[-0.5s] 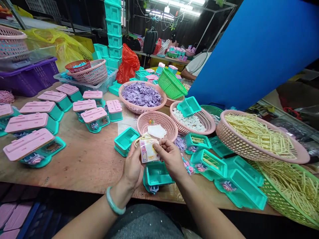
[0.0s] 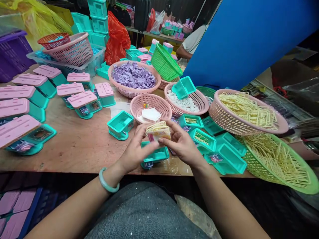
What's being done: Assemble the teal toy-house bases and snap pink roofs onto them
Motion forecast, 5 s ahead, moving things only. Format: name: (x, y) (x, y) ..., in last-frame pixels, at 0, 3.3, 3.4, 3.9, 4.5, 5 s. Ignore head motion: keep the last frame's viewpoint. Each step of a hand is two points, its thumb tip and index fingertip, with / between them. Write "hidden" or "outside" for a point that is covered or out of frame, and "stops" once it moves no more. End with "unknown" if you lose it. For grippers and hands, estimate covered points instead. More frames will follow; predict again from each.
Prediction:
teal toy-house base: (155, 157) (155, 157) (155, 157) (155, 157) (148, 159) (149, 161)
pink toy-house roof: hidden (107, 135) (104, 135) (160, 136) (151, 152) (150, 153)
stack of pink roofs: hidden (91, 143) (85, 147) (82, 146) stops
bundle of yellow plastic frames and sticker packet: (158, 131) (147, 153) (147, 153) (147, 153) hidden hidden
left hand: (158, 146)/(155, 125) (82, 138)/(66, 129) (74, 137)/(70, 131) (148, 168)/(150, 147) (144, 161)/(147, 139) (143, 155)/(139, 134)
right hand: (159, 140)/(159, 123) (113, 141)/(113, 132) (113, 143)/(109, 130) (149, 153)/(157, 131) (152, 163)/(146, 144) (154, 165)/(146, 145)

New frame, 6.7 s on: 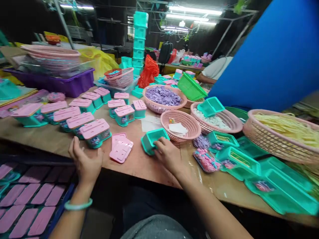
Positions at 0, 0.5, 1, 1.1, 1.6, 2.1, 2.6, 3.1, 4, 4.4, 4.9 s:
teal toy-house base: (155, 141) (171, 157) (165, 149) stops
bundle of yellow plastic frames and sticker packet: hidden (184, 122) (175, 121) (180, 117) (168, 117) (167, 114) (203, 123) (287, 142) (281, 137) outside outside
right hand: (155, 149)/(154, 147) (189, 139)/(184, 136) (174, 127)/(179, 129) (178, 121)/(182, 127) (170, 117)/(173, 116) (170, 110)/(171, 111) (204, 127)/(202, 128) (274, 146)/(266, 146) outside (314, 179)/(318, 167) outside

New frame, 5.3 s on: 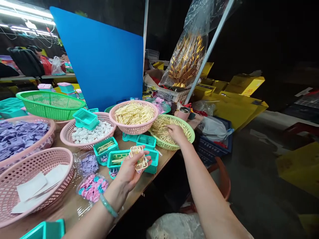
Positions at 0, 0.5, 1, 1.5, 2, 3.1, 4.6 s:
bundle of yellow plastic frames and sticker packet: (139, 158) (107, 144) (108, 148) (96, 162) (61, 192) (28, 230) outside
left hand: (144, 152)/(144, 147) (110, 137)/(108, 131) (106, 141)/(107, 136) (83, 157)/(92, 150) (46, 193)/(57, 177) outside/(5, 228) outside
right hand: (163, 126)/(163, 128) (133, 125)/(129, 123) (137, 125)/(139, 124) (132, 122)/(136, 121) (48, 217)/(35, 217) outside/(20, 211) outside

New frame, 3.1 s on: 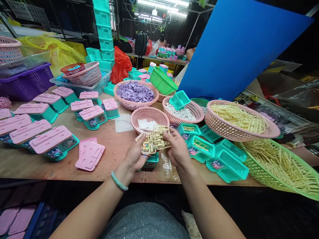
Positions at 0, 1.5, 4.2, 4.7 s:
bundle of yellow plastic frames and sticker packet: (156, 139) (143, 150) stops
left hand: (147, 132)/(153, 131) (128, 160)/(124, 143) (129, 92)/(128, 90) (131, 92)/(130, 89)
right hand: (161, 132)/(163, 128) (140, 168)/(141, 144) unknown

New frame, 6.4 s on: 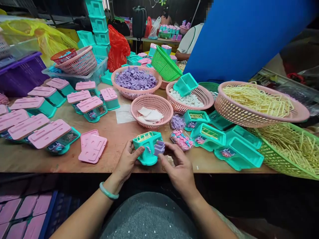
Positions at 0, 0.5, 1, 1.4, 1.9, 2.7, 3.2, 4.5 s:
teal toy-house base: (148, 147) (147, 147) (147, 147) (148, 149) (152, 151) (152, 154) stops
small purple plastic piece: (159, 148) (155, 155) (151, 154) (150, 158) (153, 165) (150, 169) (152, 172) (155, 171)
left hand: (144, 146)/(141, 140) (145, 148)/(139, 141) (145, 151)/(139, 141) (146, 156)/(139, 143) (150, 166)/(141, 147) (150, 176)/(141, 142) (149, 172)/(144, 146) (150, 172)/(146, 148)
right hand: (160, 154)/(162, 143) (154, 162)/(157, 152) (150, 158)/(153, 154) (151, 161)/(152, 157) (153, 169)/(154, 163) (155, 168)/(155, 157) (154, 174)/(150, 172) (154, 175)/(156, 166)

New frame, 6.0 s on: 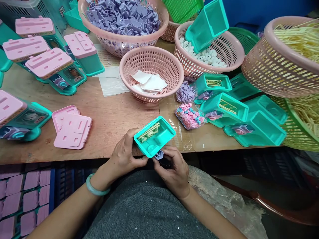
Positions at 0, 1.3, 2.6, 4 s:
teal toy-house base: (155, 137) (149, 128) (149, 128) (152, 134)
small purple plastic piece: (159, 155) (156, 145) (157, 145) (158, 152)
left hand: (146, 153)/(142, 131) (147, 148)/(139, 125) (148, 148)/(139, 126) (144, 151)/(143, 130)
right hand: (155, 157)/(159, 152) (154, 148)/(161, 146) (157, 149)/(161, 144) (157, 155)/(161, 150)

